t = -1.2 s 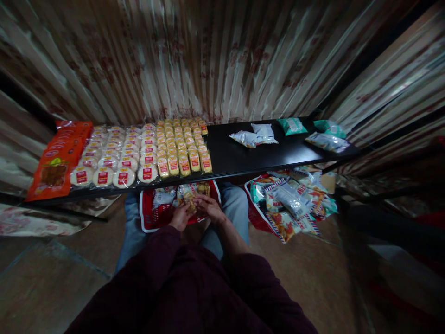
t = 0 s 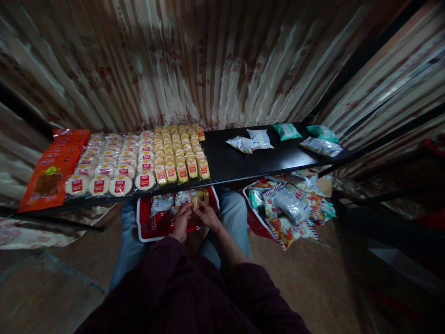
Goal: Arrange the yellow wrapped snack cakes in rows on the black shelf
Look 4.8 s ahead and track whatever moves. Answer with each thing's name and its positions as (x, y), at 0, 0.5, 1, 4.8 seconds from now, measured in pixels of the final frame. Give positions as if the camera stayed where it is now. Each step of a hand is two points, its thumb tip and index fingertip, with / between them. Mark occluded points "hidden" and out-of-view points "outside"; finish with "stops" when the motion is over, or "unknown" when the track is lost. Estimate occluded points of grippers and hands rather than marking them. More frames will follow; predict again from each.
left hand: (191, 210)/(193, 204) (200, 212)/(196, 206) (205, 213)/(200, 209) unknown
right hand: (193, 209)/(194, 203) (200, 207)/(198, 202) (206, 209)/(206, 199) unknown

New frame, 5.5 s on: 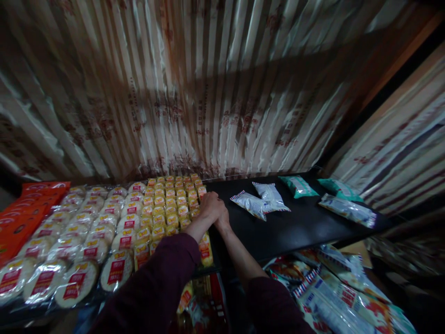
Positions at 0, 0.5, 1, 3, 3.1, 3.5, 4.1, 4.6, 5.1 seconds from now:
yellow wrapped snack cake: hidden hidden hidden (176, 293) (176, 295) (179, 294) (178, 308) (174, 303) (182, 299)

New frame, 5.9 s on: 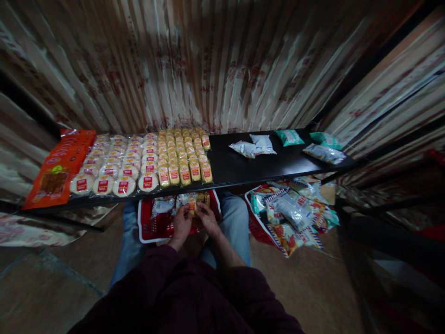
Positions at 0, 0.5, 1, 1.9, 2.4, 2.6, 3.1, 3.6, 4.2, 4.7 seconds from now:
left hand: (188, 213)/(190, 207) (192, 212)/(191, 212) (192, 212)/(192, 211) (191, 215)/(194, 213) (188, 215)/(192, 213) (188, 215)/(192, 213) (193, 216)/(195, 213) (194, 214)/(196, 212) (195, 213)/(194, 212) (200, 218)/(197, 208)

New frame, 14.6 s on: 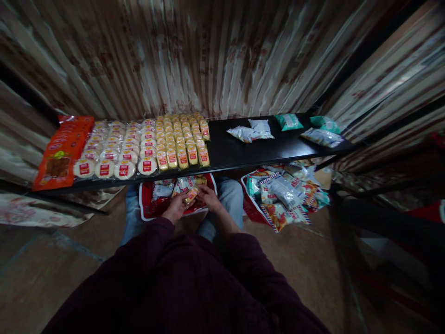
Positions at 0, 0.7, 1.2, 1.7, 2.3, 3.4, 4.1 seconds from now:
yellow wrapped snack cake: (191, 197) (196, 192) (200, 186) (202, 187) (201, 186) stops
left hand: (191, 196)/(190, 192) (198, 198)/(197, 190) (202, 192)/(197, 188) unknown
right hand: (196, 192)/(198, 187) (201, 191)/(200, 187) (205, 188)/(202, 184) stops

